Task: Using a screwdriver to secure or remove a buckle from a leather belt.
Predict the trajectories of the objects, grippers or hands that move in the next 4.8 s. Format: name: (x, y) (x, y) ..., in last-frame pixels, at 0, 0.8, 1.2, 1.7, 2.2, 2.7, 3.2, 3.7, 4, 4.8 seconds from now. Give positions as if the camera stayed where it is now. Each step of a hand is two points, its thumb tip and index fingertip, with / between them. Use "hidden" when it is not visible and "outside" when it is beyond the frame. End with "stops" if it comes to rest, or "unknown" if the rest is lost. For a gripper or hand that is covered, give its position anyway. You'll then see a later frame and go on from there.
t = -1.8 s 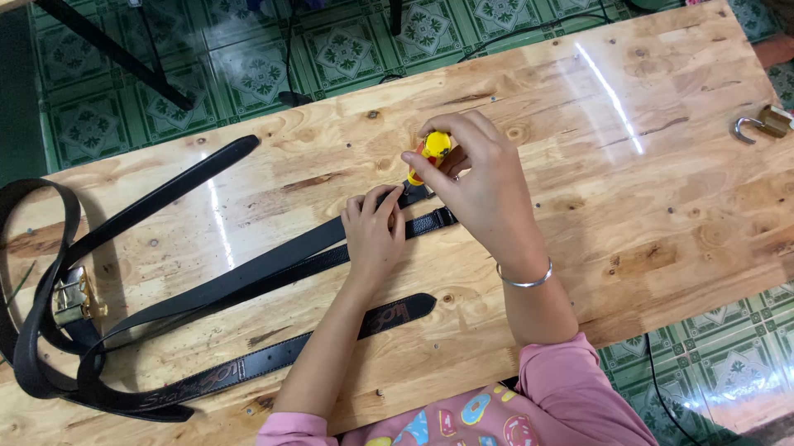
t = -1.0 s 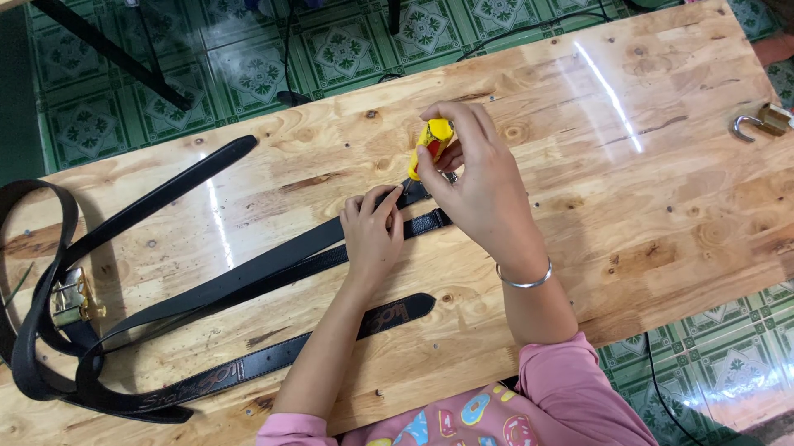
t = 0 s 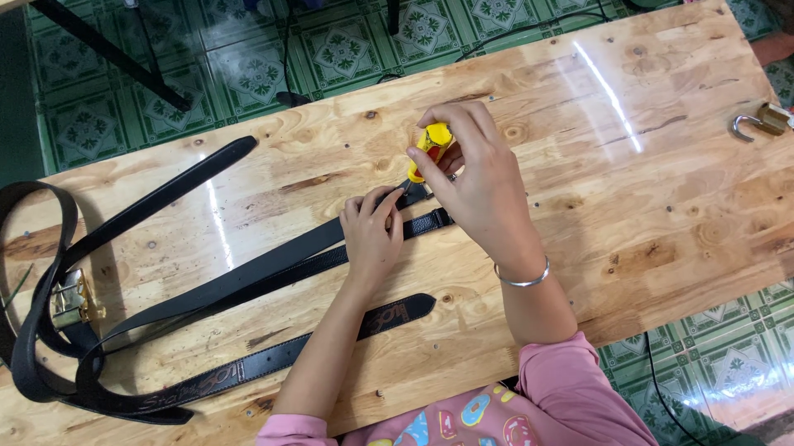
yellow and red screwdriver: (426, 155) (421, 155) (424, 153) (423, 151) (421, 157) (516, 154) (516, 171) stops
left hand: (390, 206)/(402, 194) (394, 207)/(400, 190) (410, 204)/(393, 188) (408, 204)/(396, 188) (400, 201)/(401, 193) (402, 200)/(398, 194) (404, 194)/(398, 193) (403, 194)/(396, 197) (394, 190)/(391, 194) (368, 188)/(367, 192)
right hand: (417, 149)/(423, 123) (409, 157)/(416, 125) (411, 151)/(416, 123) (422, 148)/(419, 104) (402, 171)/(407, 132) (514, 131)/(529, 114) (531, 135)/(520, 131) (539, 131)/(527, 129) stops

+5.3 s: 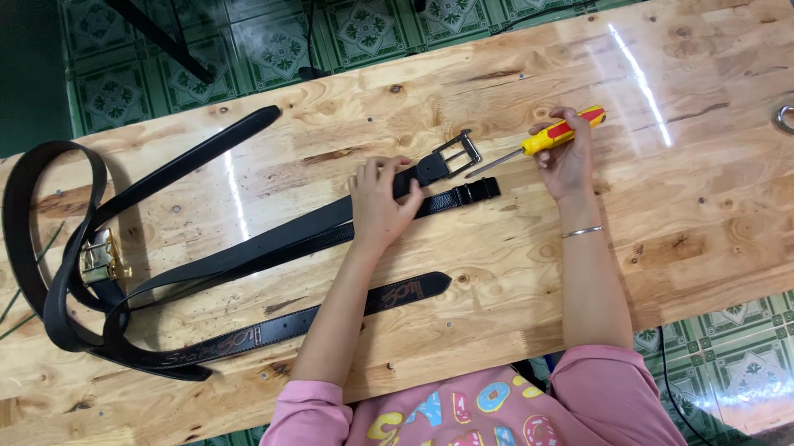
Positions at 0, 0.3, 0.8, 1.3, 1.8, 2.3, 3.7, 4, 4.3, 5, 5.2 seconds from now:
yellow and red screwdriver: (541, 140) (525, 146) (519, 143) (519, 139) (521, 139) (525, 129) (544, 142) (541, 141) (518, 156) (481, 180) (481, 180)
left hand: (416, 184)/(407, 164) (429, 185)/(412, 167) (428, 184)/(414, 162) (424, 187)/(417, 175) (427, 186)/(426, 159) (430, 187)/(431, 154) (420, 178)/(422, 165) stops
right hand: (571, 112)/(556, 113) (549, 118)/(542, 119) (548, 118)/(539, 121) (550, 116)/(541, 121) (552, 115)/(541, 121) (558, 113)/(548, 117) (583, 116)/(574, 124) (582, 116)/(572, 123) (560, 130)/(544, 137) (482, 178)/(487, 175) (483, 179)/(488, 176)

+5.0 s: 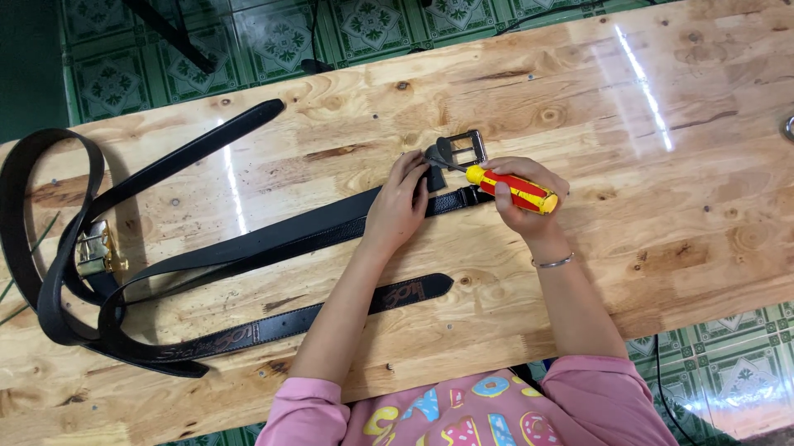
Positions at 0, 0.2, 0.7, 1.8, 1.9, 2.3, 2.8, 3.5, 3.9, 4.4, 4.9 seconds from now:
yellow and red screwdriver: (491, 182) (491, 182) (493, 180) (512, 162) (510, 162) (511, 162) (514, 160) (525, 163) (515, 166) (509, 157) (520, 159)
right hand: (493, 180)/(497, 177) (494, 181)/(498, 178) (495, 177)/(498, 175) (527, 155)/(526, 158) (527, 154)/(524, 156) (530, 156)/(528, 159) (543, 149)/(535, 152) (549, 155)/(548, 157) (527, 159)/(528, 161) (540, 143)/(532, 146) (559, 144)/(548, 146)

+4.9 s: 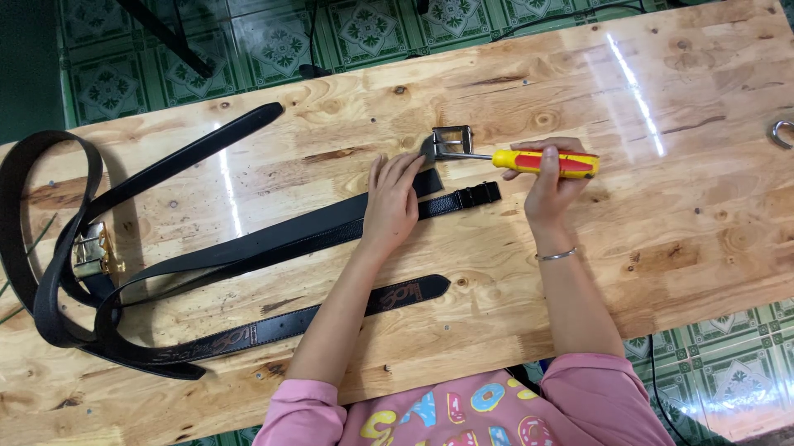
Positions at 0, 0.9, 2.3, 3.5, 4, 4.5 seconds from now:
yellow and red screwdriver: (516, 160) (500, 162) (527, 113) (509, 116) stops
left hand: (409, 185)/(424, 159) (409, 185)/(425, 159) (414, 182)/(428, 160) (413, 182)/(426, 156) (412, 179)/(424, 150) (411, 182)/(414, 142)
right hand: (554, 145)/(543, 148) (526, 152)/(518, 155) (527, 136)/(536, 122) (472, 170)/(466, 161) (447, 166)/(455, 145) (443, 179)/(434, 171)

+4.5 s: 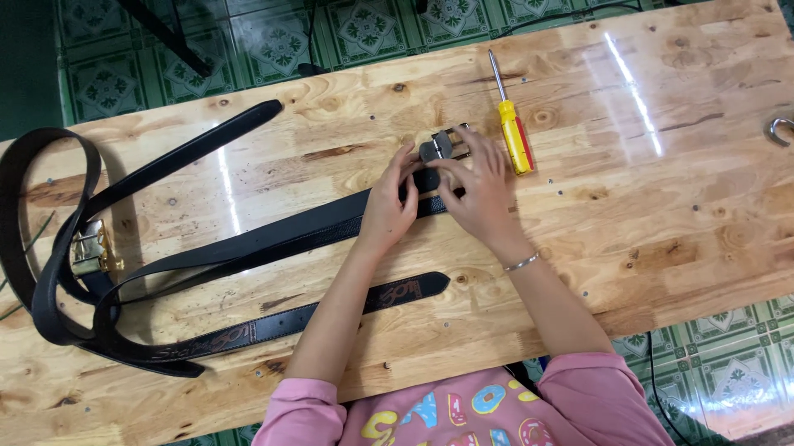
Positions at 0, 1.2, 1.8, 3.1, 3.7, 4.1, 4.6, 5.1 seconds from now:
left hand: (410, 179)/(413, 139) (415, 179)/(419, 155) (437, 184)/(438, 149) (421, 178)/(425, 169) (422, 178)/(418, 164) (422, 179)/(419, 164) stops
right hand: (442, 177)/(433, 168) (443, 158)/(445, 151) (445, 157)/(446, 151) (437, 167)/(435, 162) (432, 172)/(432, 168) stops

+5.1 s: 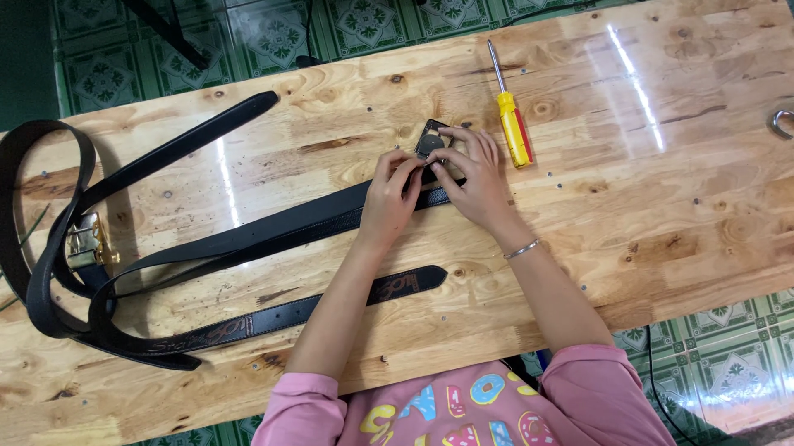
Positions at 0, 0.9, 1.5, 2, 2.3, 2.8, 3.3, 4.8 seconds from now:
metal pin buckle with leather tab: (434, 140) (434, 142) (449, 159) (446, 165) (449, 167) (451, 159) (454, 168) (457, 164)
left hand: (417, 168)/(421, 159) (415, 171)/(419, 170) (428, 175)/(425, 165) (423, 175)/(423, 154) (425, 173)/(422, 157) (435, 183)/(426, 164) (432, 181)/(426, 172) (419, 167)/(426, 159)
right hand: (432, 166)/(430, 161) (443, 165)/(449, 145) (448, 169)/(447, 133) (439, 173)/(434, 160) (436, 175)/(435, 164) (443, 156)/(448, 149) (441, 166)/(435, 166) (448, 175)/(451, 152)

